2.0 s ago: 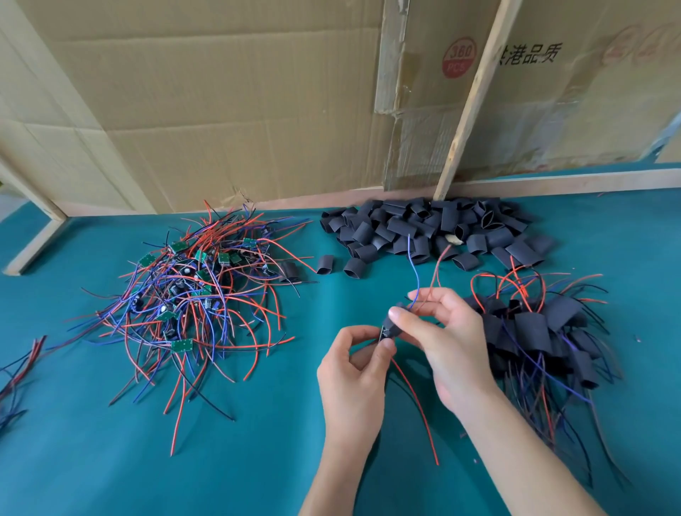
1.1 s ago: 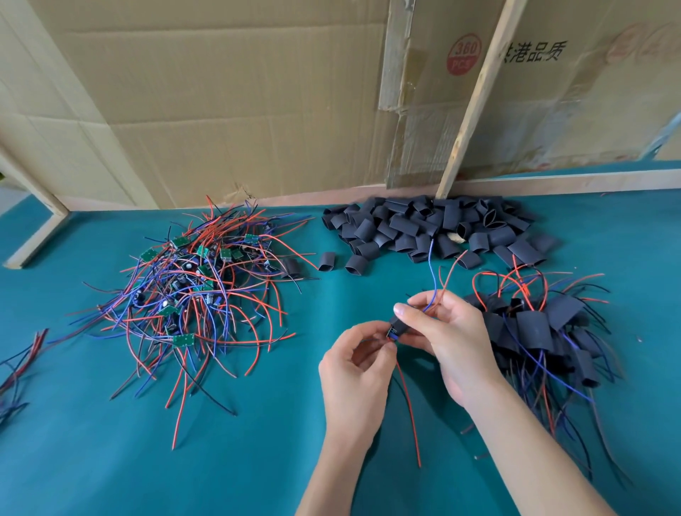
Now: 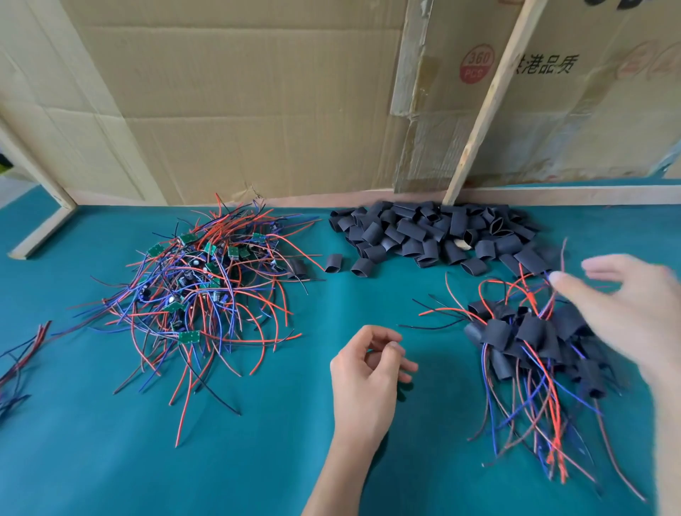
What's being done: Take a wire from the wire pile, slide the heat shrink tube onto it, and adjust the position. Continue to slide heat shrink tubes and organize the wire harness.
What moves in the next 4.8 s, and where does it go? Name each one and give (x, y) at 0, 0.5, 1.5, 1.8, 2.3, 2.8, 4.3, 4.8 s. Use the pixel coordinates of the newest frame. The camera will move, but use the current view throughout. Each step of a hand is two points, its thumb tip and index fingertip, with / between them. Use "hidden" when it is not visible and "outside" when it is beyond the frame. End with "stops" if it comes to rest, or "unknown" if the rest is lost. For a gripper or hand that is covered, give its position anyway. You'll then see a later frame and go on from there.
small circuit board with black wires: hidden hidden hidden (315, 309) (336, 342) (347, 333) (412, 344) (411, 345)
black heat shrink tube: (363, 267) hidden hidden (396, 328) hidden hidden (427, 330) (428, 335)
left hand: (389, 349)/(399, 347) (385, 351)/(398, 349) (375, 356)/(382, 341) (349, 330)/(348, 313) (357, 357)/(366, 332) (358, 335)/(364, 332) (406, 350)/(420, 357) (406, 350)/(420, 340)
right hand: (556, 273)/(571, 277) (351, 278)/(345, 260) (294, 267)/(303, 279) (349, 296)/(347, 311) (415, 415)/(422, 421) (445, 350)/(434, 333) (422, 334)/(420, 316) (426, 334)/(423, 317)

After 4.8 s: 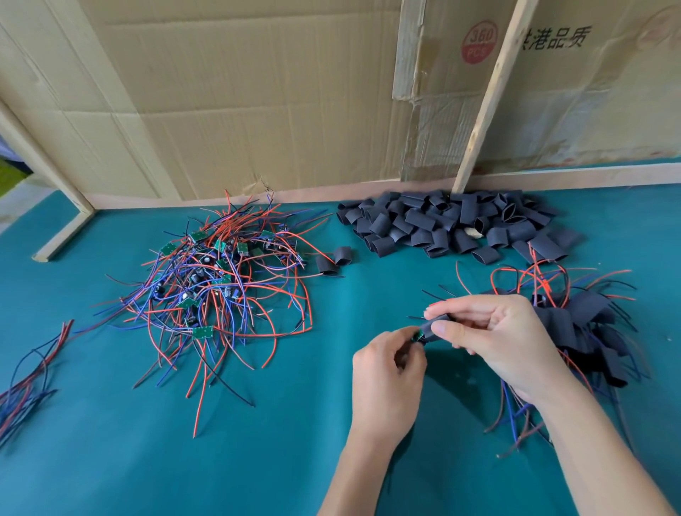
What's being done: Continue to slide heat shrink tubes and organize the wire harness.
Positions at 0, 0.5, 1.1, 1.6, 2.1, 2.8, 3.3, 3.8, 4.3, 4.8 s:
black heat shrink tube: (435, 327) (428, 333) (422, 334) (421, 336) hidden hidden hidden hidden hidden hidden
small circuit board with red and black wires: hidden hidden hidden hidden hidden hidden hidden hidden (382, 279) (404, 333)
black heat shrink tube: (344, 255) (344, 255) (344, 255) (344, 255) (344, 255) hidden hidden hidden (421, 290) hidden
left hand: (414, 342)/(428, 332) (411, 350)/(423, 330) (405, 349)/(417, 332) (407, 343)/(417, 340) (401, 348)/(413, 339) (391, 344)/(406, 341) (391, 339)/(391, 357) (394, 340)/(384, 360) (375, 322)/(400, 322) (395, 328)/(410, 339)
right hand: (434, 326)/(430, 309) (423, 336)/(418, 320) (427, 313)/(413, 318) (417, 316)/(411, 324) (540, 228)/(549, 259) (331, 256)/(327, 247) (296, 254)/(305, 257) (285, 269)/(307, 268) (384, 276)/(389, 293) (403, 331)/(407, 348)

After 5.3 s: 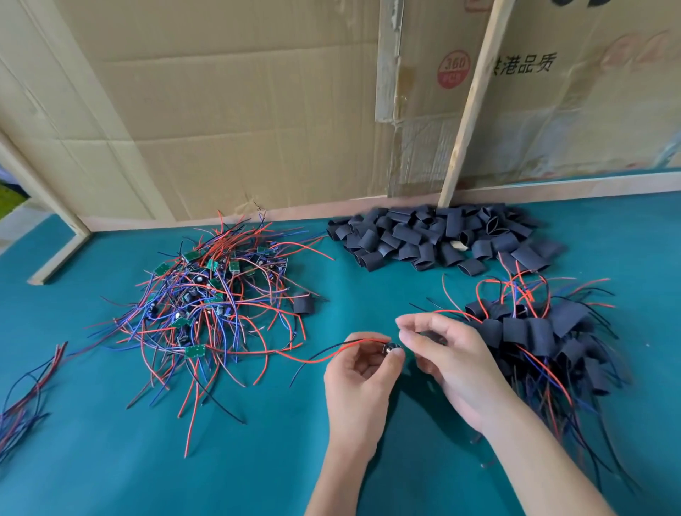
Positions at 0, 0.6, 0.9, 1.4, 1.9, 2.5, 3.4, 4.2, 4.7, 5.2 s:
small circuit board with red and black wires: (390, 348) (379, 336) (382, 337) (387, 338) (397, 341) (400, 342) (402, 344) (406, 353) (431, 341) hidden
black heat shrink tube: hidden (393, 332) (411, 330) (407, 339) (412, 341) (412, 337) (413, 337) (412, 352) (437, 340) hidden
left hand: (399, 351)/(395, 349) (377, 340)/(379, 338) (389, 342)/(377, 335) (382, 343)/(381, 340) (387, 348)/(396, 345) (394, 350)/(398, 354) (398, 350)/(399, 353) (400, 355)/(392, 359) (398, 355)/(392, 358) (387, 353)/(387, 356)
right hand: (401, 335)/(396, 325) (397, 346)/(392, 323) (411, 345)/(412, 321) (410, 353)/(408, 331) (416, 355)/(409, 331) (418, 346)/(410, 325) (421, 344)/(409, 322) (426, 362)/(420, 347) (437, 341)/(430, 333) (532, 283)/(520, 260)

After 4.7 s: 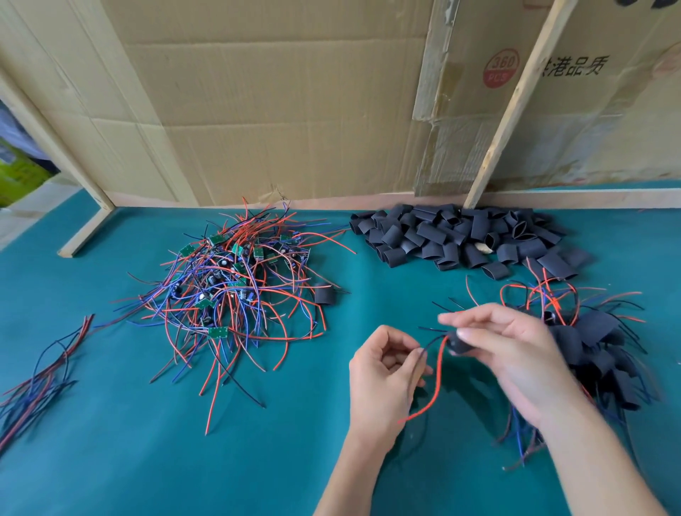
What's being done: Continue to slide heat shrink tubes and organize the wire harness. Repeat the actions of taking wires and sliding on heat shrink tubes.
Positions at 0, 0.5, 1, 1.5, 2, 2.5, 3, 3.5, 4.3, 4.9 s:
small circuit board with red, blue and black wires: hidden hidden hidden hidden hidden (355, 306) (384, 335) (411, 338) (405, 338) (402, 343)
black heat shrink tube: (325, 295) (325, 295) (321, 293) (352, 307) (394, 326) (452, 352) (450, 341) (439, 340) (421, 338) (442, 333)
left hand: (420, 352)/(414, 355) (408, 350)/(409, 352) (408, 357)/(410, 339) (400, 356)/(404, 342) (401, 360)/(410, 349) (365, 325)/(372, 315) (390, 343)/(399, 326) (394, 335)/(413, 315) (415, 348)/(415, 328) (405, 340)/(414, 332)
right hand: (461, 341)/(455, 333) (566, 290)/(555, 265) (331, 304)/(311, 284) (381, 253)/(397, 270) (330, 290)/(334, 289) (412, 330)/(423, 340) (431, 318)/(440, 326) (418, 334)/(412, 336) (417, 329)/(419, 308) (444, 317)/(451, 317)

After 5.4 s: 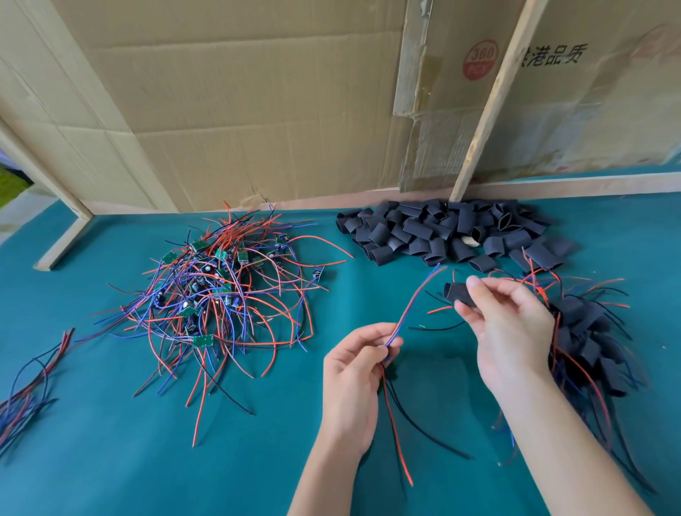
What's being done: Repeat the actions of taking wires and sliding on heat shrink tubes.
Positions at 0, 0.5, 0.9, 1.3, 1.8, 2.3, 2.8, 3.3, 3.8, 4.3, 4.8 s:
small circuit board with red, blue and black wires: (382, 354) (385, 354) (385, 356) (393, 356) (398, 345) (403, 346) (404, 343) (407, 343) (412, 340) (408, 334) (407, 334)
black heat shrink tube: (459, 293) (464, 275) (441, 295) (459, 300) (410, 332) (413, 329) (414, 329) (414, 330) (420, 330) (414, 324) (410, 330)
left hand: (384, 353)/(399, 334) (387, 355)/(403, 337) (390, 353)/(406, 338) (398, 354)/(414, 338) (399, 348)/(392, 325) (408, 344)/(401, 336) (399, 350)/(401, 339) (401, 352)/(403, 342) (404, 347)/(403, 347) (403, 343)/(403, 349) (402, 349)/(398, 345)
right hand: (473, 282)/(480, 286) (471, 261)/(478, 266) (444, 279)/(455, 273) (464, 280)/(474, 273) (407, 310)/(430, 286) (411, 304)/(408, 309) (417, 305)/(431, 289) (415, 306)/(434, 285) (420, 305)/(438, 281) (404, 319)/(420, 293) (408, 323)/(418, 294)

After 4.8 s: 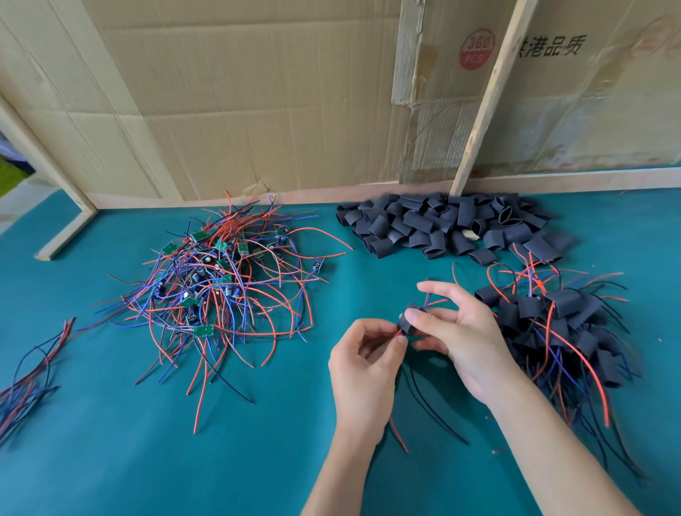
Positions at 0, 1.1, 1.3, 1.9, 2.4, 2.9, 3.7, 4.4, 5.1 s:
small circuit board with red, blue and black wires: (406, 325) (411, 311) (443, 289) (543, 327) hidden hidden hidden hidden hidden
black heat shrink tube: (410, 320) (412, 310) (444, 288) (543, 327) hidden hidden hidden hidden hidden
small circuit board with black, blue and brown wires: (317, 267) (317, 267) (317, 267) (317, 267) (316, 267) (382, 295) (380, 315) (400, 327) (405, 337)
black heat shrink tube: hidden hidden hidden hidden hidden (367, 250) (378, 246) (413, 306) (420, 317)
left hand: (402, 339)/(398, 335) (394, 330)/(383, 313) (400, 334)/(400, 327) (392, 347)/(401, 334) (389, 354)/(403, 342) (358, 315)/(388, 315) (385, 319)/(386, 295) (398, 325)/(418, 332) (400, 331)/(401, 358)
right hand: (408, 313)/(418, 285) (397, 320)/(398, 312) (428, 298)/(423, 286) (538, 281)/(546, 253) (326, 275)/(307, 272) (387, 313)/(380, 296) (377, 249)/(391, 238) (412, 332)/(408, 305) (430, 320)/(410, 305)

